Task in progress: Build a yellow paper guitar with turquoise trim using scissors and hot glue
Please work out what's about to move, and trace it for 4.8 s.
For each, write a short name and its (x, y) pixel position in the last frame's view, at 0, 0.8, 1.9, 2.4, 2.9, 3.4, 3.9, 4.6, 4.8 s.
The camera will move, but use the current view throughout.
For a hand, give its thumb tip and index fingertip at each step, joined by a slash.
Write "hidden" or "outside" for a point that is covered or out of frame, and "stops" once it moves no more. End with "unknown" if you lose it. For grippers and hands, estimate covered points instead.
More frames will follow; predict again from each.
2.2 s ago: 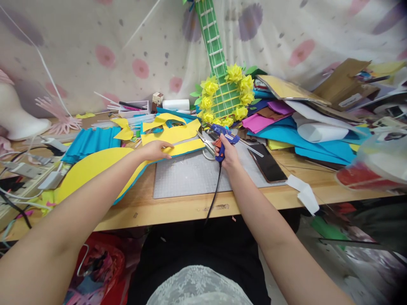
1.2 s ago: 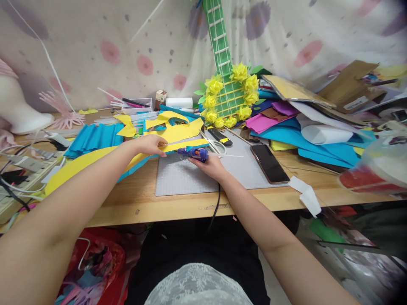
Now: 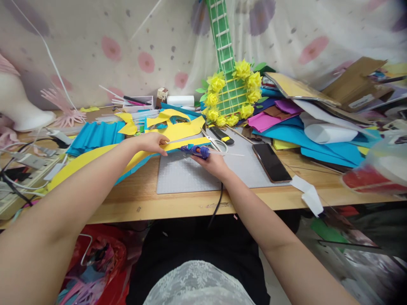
yellow paper guitar with turquoise trim: (105, 152) (106, 151) (105, 151) (104, 151) (109, 152) (109, 153) (116, 156) stops
blue hot glue gun: (197, 151) (193, 151) (192, 152) (197, 154) (193, 155) (213, 143) (217, 140) stops
left hand: (167, 156)/(169, 140) (167, 156)/(170, 140) (167, 156)/(170, 141) (167, 156)/(170, 143) (166, 156)/(169, 141) (171, 149)/(169, 139) (177, 150)/(168, 146) (185, 147)/(173, 142) (185, 155)/(171, 139)
right hand: (192, 156)/(194, 154) (188, 157)/(189, 154) (186, 158)/(189, 157) (191, 159)/(195, 157) (188, 159)/(191, 156) (204, 143)/(207, 153) (210, 140)/(211, 147) stops

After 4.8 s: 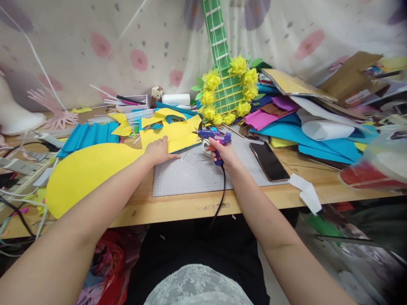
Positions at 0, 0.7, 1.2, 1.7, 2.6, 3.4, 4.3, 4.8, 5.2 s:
yellow paper guitar with turquoise trim: (109, 162) (116, 165) (115, 164) (109, 157) (147, 170) hidden (176, 135) stops
blue hot glue gun: (215, 138) (218, 136) (220, 136) (221, 137) (224, 134) (234, 131) (230, 129) (223, 132) (222, 133)
left hand: (181, 155)/(167, 140) (191, 145)/(179, 137) (182, 132)/(174, 126) (160, 161)/(157, 142) (140, 128)/(126, 121) unknown
right hand: (208, 138)/(210, 146) (211, 137)/(212, 144) (213, 135)/(213, 144) (213, 136)/(213, 146) (217, 133)/(215, 142) (231, 127)/(226, 138) (225, 131)/(220, 138) (217, 133)/(215, 139) (216, 134)/(214, 139)

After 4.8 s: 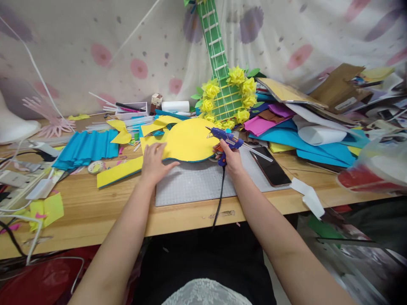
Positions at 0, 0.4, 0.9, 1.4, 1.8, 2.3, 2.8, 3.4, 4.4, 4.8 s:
blue hot glue gun: (226, 139) (225, 140) (221, 141) (189, 128) (183, 126) (182, 125) (186, 127) (190, 131) (196, 136) (199, 139)
left hand: (176, 160)/(167, 142) (186, 161)/(180, 147) (168, 152)/(168, 154) (160, 151)/(157, 156) stops
right hand: (220, 140)/(217, 146) (219, 141)/(217, 146) (214, 141)/(214, 148) (183, 134)/(191, 141) (179, 132)/(187, 137) (178, 131)/(186, 136) (180, 134)/(190, 138) (186, 139)/(195, 141) (193, 146)/(208, 148) (197, 149)/(212, 149)

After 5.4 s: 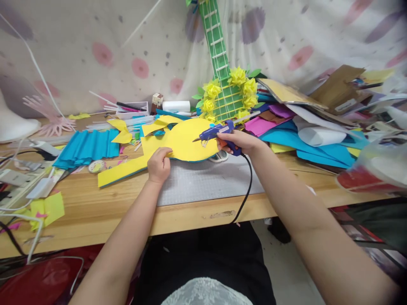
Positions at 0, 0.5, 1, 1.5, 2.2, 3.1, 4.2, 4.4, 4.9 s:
blue hot glue gun: (219, 134) (224, 142) (223, 142) stops
left hand: (166, 158)/(173, 152) (174, 152)/(176, 144) (179, 154)/(180, 145) (182, 157)/(184, 148) (183, 166)/(189, 158) (183, 158)/(183, 156) (174, 154)/(169, 158) (183, 160)/(175, 158) (186, 160)/(183, 158)
right hand: (217, 136)/(220, 145) (224, 142)/(222, 151) (221, 143)/(220, 153) (221, 143)/(220, 152) (221, 144)/(220, 153) stops

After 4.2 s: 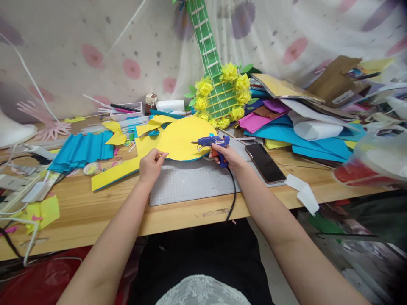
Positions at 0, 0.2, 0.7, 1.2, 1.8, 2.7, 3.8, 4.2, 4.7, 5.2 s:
blue hot glue gun: (214, 142) (214, 142) (213, 143) (207, 143) (192, 142) (185, 138) (204, 137) (206, 142) stops
left hand: (166, 154)/(162, 158) (175, 160)/(168, 158) (178, 159)/(175, 158) (173, 154)/(172, 156) (167, 152)/(166, 153) (163, 149)/(162, 150) (167, 160)/(173, 155) (170, 168)/(179, 158) (173, 173)/(183, 164) (170, 169)/(176, 160)
right hand: (211, 144)/(211, 153) (211, 144)/(211, 153) (211, 145)/(211, 154) (202, 147)/(208, 155) (188, 151)/(202, 155) (181, 146)/(192, 149) (201, 137)/(205, 146) (205, 143)/(205, 152) stops

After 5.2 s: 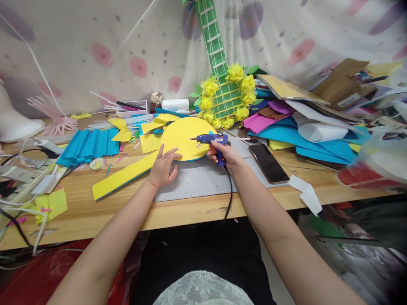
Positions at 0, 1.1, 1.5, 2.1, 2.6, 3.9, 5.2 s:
yellow paper guitar with turquoise trim: (175, 142) (171, 145) (154, 135) (147, 145) (149, 142) stops
blue hot glue gun: (213, 141) (215, 142) (220, 139) (214, 143) (206, 144) (190, 145) (195, 144)
left hand: (175, 167)/(182, 158) (164, 164)/(160, 144) (146, 158)/(134, 141) (160, 154)/(144, 144) (166, 147)/(163, 146) (169, 146)/(166, 146) (169, 142)/(168, 143)
right hand: (212, 141)/(210, 149) (212, 143)/(211, 152) (218, 140)/(215, 148) (213, 144)/(211, 151) (199, 146)/(200, 153) (183, 146)/(186, 156) (188, 145)/(190, 154)

